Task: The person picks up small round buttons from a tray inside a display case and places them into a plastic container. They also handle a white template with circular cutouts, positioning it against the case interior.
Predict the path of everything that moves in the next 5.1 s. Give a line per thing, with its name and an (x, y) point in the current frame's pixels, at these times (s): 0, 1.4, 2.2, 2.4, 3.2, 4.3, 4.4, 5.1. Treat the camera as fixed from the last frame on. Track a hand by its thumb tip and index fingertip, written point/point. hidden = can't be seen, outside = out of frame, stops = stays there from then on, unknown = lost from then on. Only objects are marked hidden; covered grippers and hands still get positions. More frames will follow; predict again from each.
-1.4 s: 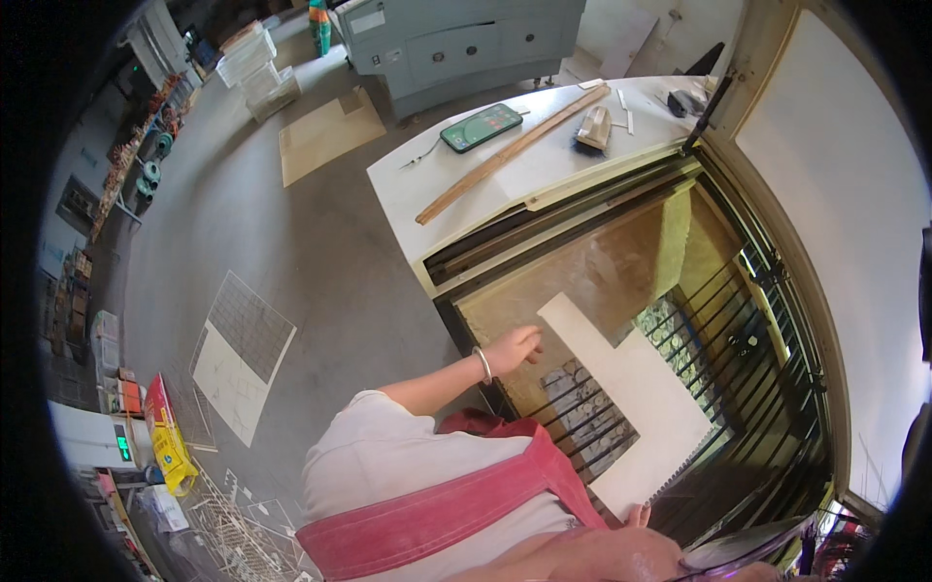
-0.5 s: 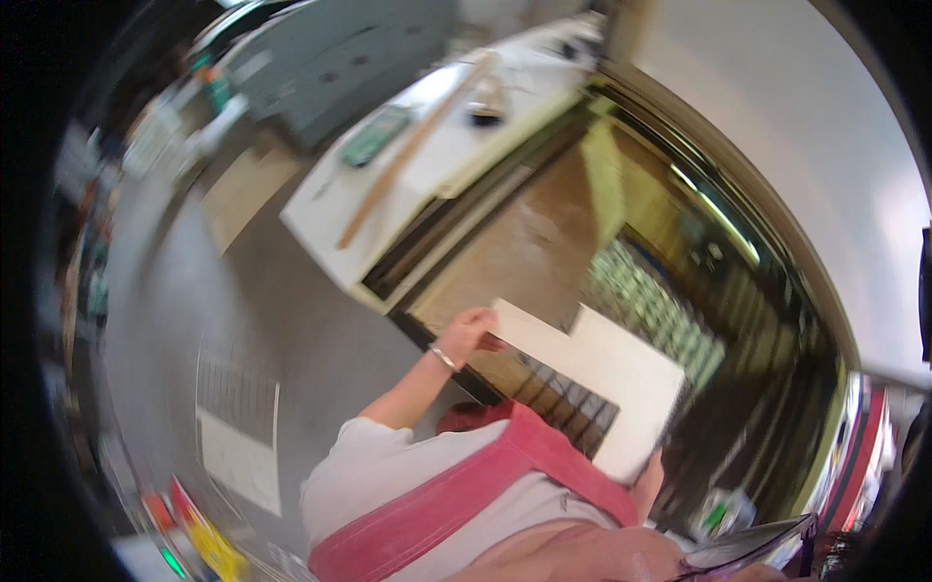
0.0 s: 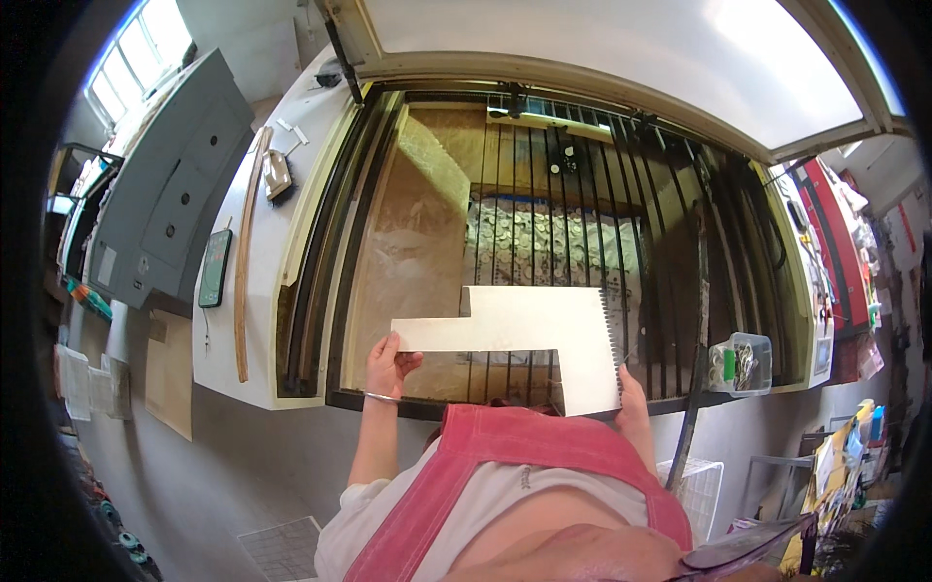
notched pale plywood sheet with serrated edge: (536, 323) (560, 325) stops
left hand: (390, 336)/(400, 336) (445, 332)/(452, 334) (452, 342)/(455, 348) stops
right hand: (621, 364)/(604, 366) (618, 385)/(630, 377) (599, 391)/(628, 376) stops

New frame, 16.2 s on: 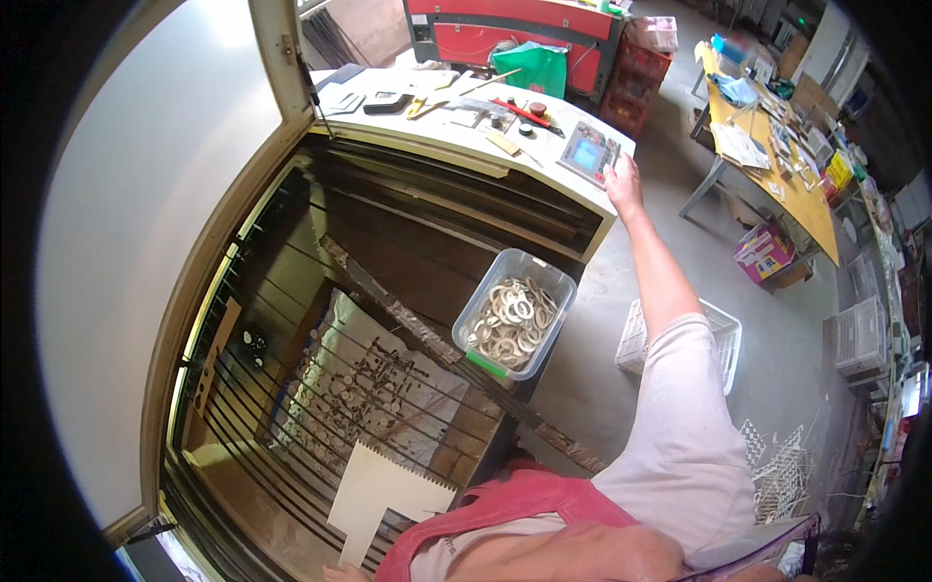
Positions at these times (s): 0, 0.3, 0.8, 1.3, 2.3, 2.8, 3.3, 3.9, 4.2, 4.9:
left hand: (351, 558)/(333, 562) (368, 566)/(354, 561) (387, 565)/(362, 562) (391, 570)/(367, 568) (378, 552)/(356, 546) (395, 573)/(372, 571) (345, 565)/(328, 566) (245, 457)/(232, 451) (221, 418)/(214, 413) (225, 422)/(219, 422)
right hand: (606, 165)/(622, 150) (593, 149)/(597, 146) (610, 141)/(615, 136) (609, 141)/(615, 138) (602, 156)/(601, 143) (597, 152)/(592, 142) (471, 224)/(467, 198) (439, 467)/(435, 439) (444, 469)/(442, 439) (443, 472)/(442, 441)

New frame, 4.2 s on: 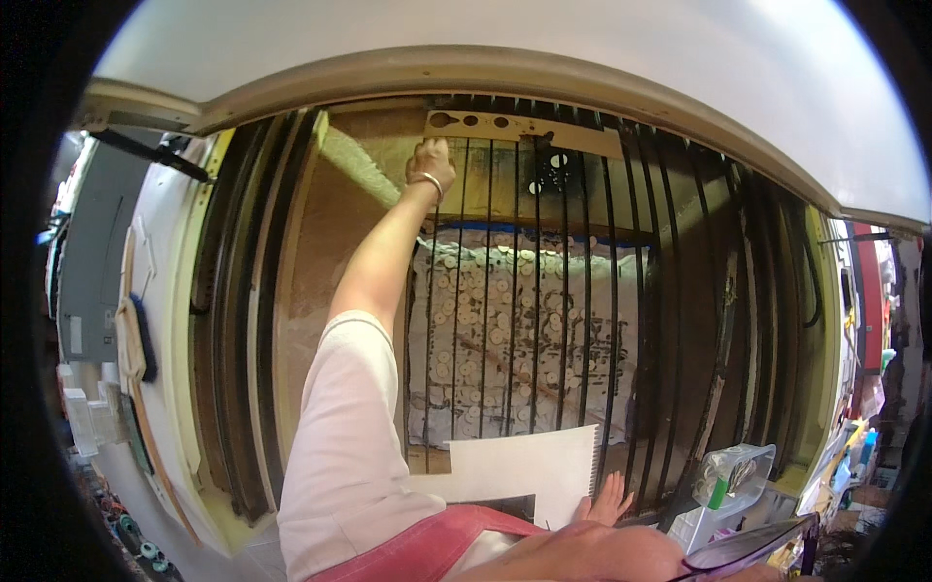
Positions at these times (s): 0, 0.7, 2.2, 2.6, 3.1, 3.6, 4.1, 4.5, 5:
narrow plywood strip with round cutouts: (524, 129) (527, 146) (373, 340) (481, 308) (535, 315) (544, 260) (511, 152) (523, 143) (522, 140)
left hand: (445, 166)/(441, 148) (440, 173)/(432, 162) (274, 361)/(285, 374) (493, 410)/(497, 403) (442, 315)/(438, 304) (401, 225)/(405, 232) (402, 170)/(404, 173) (421, 140)/(412, 142) (443, 141)/(431, 136)
right hand: (587, 496)/(612, 477) (586, 498)/(612, 479) (587, 490)/(612, 473) (589, 474)/(607, 452) (630, 398)/(612, 400) (679, 320)/(658, 319) (678, 337)/(662, 324) (635, 393)/(649, 375) (623, 398)/(637, 381)

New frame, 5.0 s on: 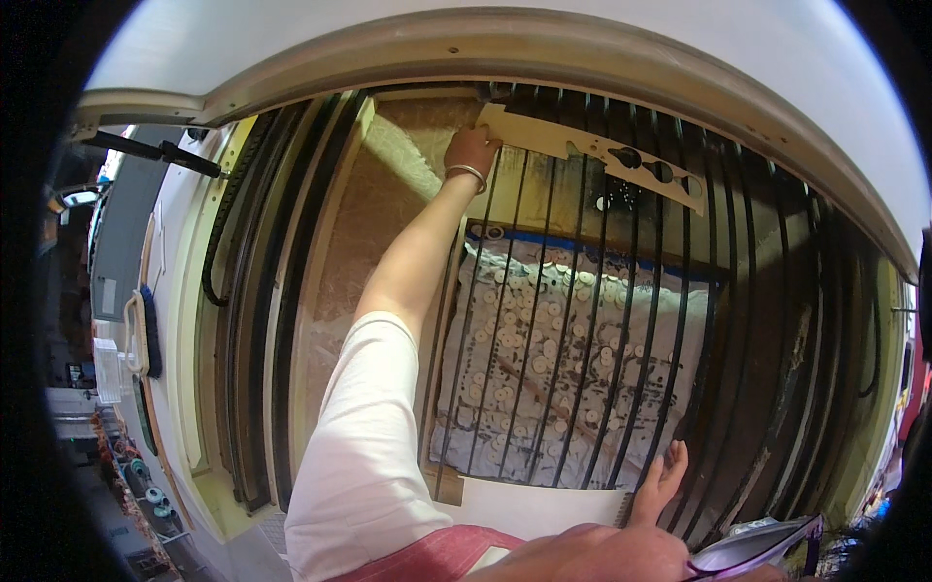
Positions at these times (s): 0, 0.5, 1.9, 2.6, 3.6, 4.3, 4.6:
left hand: (499, 140)/(487, 133) (500, 136)/(486, 137) (496, 132)/(485, 138) (462, 208)/(444, 184) (487, 413)/(489, 395) (536, 503)/(531, 484) (471, 519)/(465, 501)
right hand: (661, 459)/(681, 442) (658, 459)/(678, 442) (652, 463)/(673, 446) (667, 498)/(693, 479) (822, 553)/(827, 554) (835, 520)/(834, 522) (846, 523)/(842, 511)

